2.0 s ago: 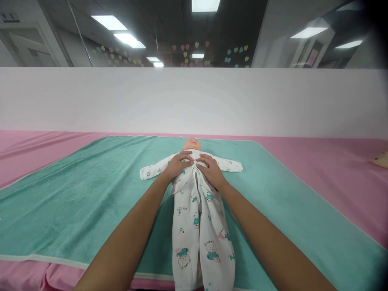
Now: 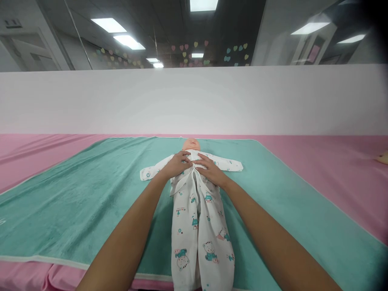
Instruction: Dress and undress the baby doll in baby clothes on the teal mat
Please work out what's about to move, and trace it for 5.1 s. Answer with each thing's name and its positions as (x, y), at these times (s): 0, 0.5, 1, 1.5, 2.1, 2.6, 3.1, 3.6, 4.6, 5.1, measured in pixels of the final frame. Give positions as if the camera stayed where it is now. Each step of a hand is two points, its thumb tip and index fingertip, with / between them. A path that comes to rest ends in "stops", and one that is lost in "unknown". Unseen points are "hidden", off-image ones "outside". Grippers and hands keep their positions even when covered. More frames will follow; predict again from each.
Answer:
left hand: (193, 163)/(192, 167) (193, 164)/(192, 165) (192, 163)/(192, 166) (192, 164)/(193, 160) (193, 164)/(194, 164) (192, 164)/(193, 162) (192, 163)/(191, 164) (190, 176)/(191, 171) (192, 168)/(190, 171) (197, 172)/(193, 176)
right hand: (196, 168)/(192, 163) (197, 168)/(193, 163) (197, 167)/(193, 163) (198, 167)/(194, 165) (198, 168)/(196, 170) (198, 168)/(194, 166) (199, 168)/(194, 162) (192, 183)/(199, 180) (202, 173)/(207, 178) (199, 174)/(204, 179)

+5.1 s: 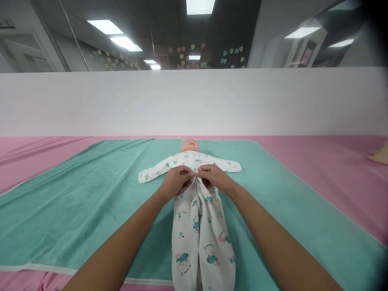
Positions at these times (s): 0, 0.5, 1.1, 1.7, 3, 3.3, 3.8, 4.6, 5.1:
left hand: (196, 173)/(193, 177) (195, 174)/(193, 179) (195, 174)/(192, 178) (193, 175)/(194, 176) (191, 180)/(195, 177) (192, 180)/(194, 177) (191, 179)/(193, 174) (192, 176)/(191, 172) (193, 175)/(191, 172)
right hand: (198, 175)/(203, 180) (196, 178)/(198, 184) (196, 178)/(197, 182) (198, 185)/(200, 179) (200, 185)/(198, 179) (200, 185)/(198, 179) (197, 176)/(196, 173) stops

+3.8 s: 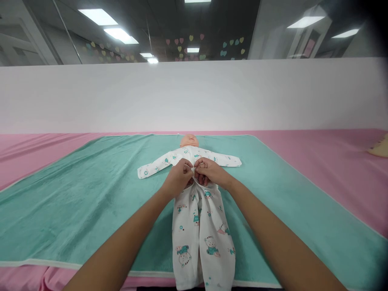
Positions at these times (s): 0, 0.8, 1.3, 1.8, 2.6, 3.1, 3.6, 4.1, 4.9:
left hand: (190, 174)/(192, 169) (192, 170)/(191, 167) (193, 170)/(191, 167) (193, 168)/(190, 167) (170, 193)/(170, 194) (169, 191)/(166, 197) (140, 164)/(139, 167) (148, 164)/(145, 160) (142, 166)/(144, 160)
right hand: (196, 171)/(195, 168) (195, 168)/(195, 168) (195, 169)/(195, 169) (196, 171)/(196, 169) (209, 193)/(207, 187) (225, 185)/(224, 189) (239, 161)/(240, 164) (242, 152)/(241, 156) (240, 159)/(242, 151)

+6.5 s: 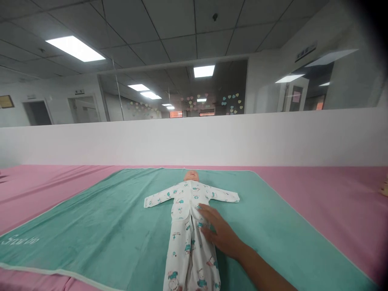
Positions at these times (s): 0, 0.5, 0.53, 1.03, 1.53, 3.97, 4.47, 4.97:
baby doll in printed pants: (190, 215) (190, 215) (190, 215) (190, 217) (195, 207) stops
white printed baby shirt: (190, 196) (190, 196) (190, 196) (190, 197) (194, 189) (187, 187) stops
bundle of off-white baby clothes: hidden hidden hidden hidden hidden hidden (214, 230) (278, 225)
right hand: (204, 229)/(198, 214) (225, 204)/(221, 210) (223, 204)/(220, 211) (209, 213)/(206, 201) (208, 209)/(210, 196) (217, 227)/(216, 230) (206, 233)/(208, 214) (261, 212)/(263, 213)

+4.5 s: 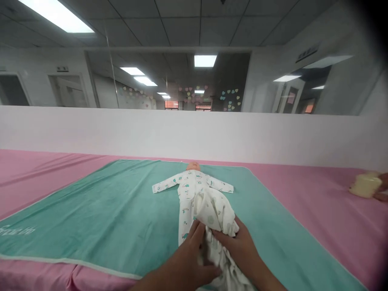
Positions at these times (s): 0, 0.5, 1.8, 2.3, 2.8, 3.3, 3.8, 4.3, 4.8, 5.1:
bundle of off-white baby clothes: (217, 222) (268, 217) (274, 220) stops
left hand: (214, 271)/(213, 219) (184, 230)/(187, 209) (192, 175)/(195, 171) (191, 174)/(195, 169) (191, 175)/(196, 170) (191, 181)/(196, 179) (188, 183)/(194, 179) stops
right hand: (215, 227)/(214, 209) (255, 207)/(256, 207) (194, 171)/(196, 174) (195, 170)/(195, 175) (198, 170)/(198, 175) (192, 181)/(196, 184) (195, 181)/(197, 185) (198, 183)/(197, 185) (200, 182)/(199, 184) (204, 183)/(204, 181)

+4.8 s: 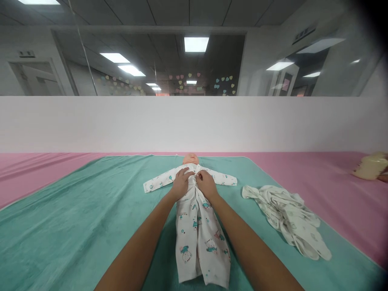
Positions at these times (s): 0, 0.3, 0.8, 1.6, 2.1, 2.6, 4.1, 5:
baby doll in printed pants: (195, 203) (195, 203) (195, 203) (195, 203) (195, 203) (195, 203) (188, 196) (204, 198)
white printed baby shirt: (192, 179) (194, 179) (194, 177) (196, 178) (171, 180) (169, 184) (171, 187) (176, 189)
left hand: (186, 179)/(195, 175) (187, 179)/(196, 174) (187, 188)/(194, 184) (186, 193)/(194, 198) (151, 187)/(155, 187) (150, 185)/(151, 186) (162, 176)/(163, 179) (154, 182)/(157, 184)
right hand: (199, 176)/(199, 178) (204, 177)/(204, 175) (195, 191)/(199, 196) (207, 183)/(208, 189) unknown

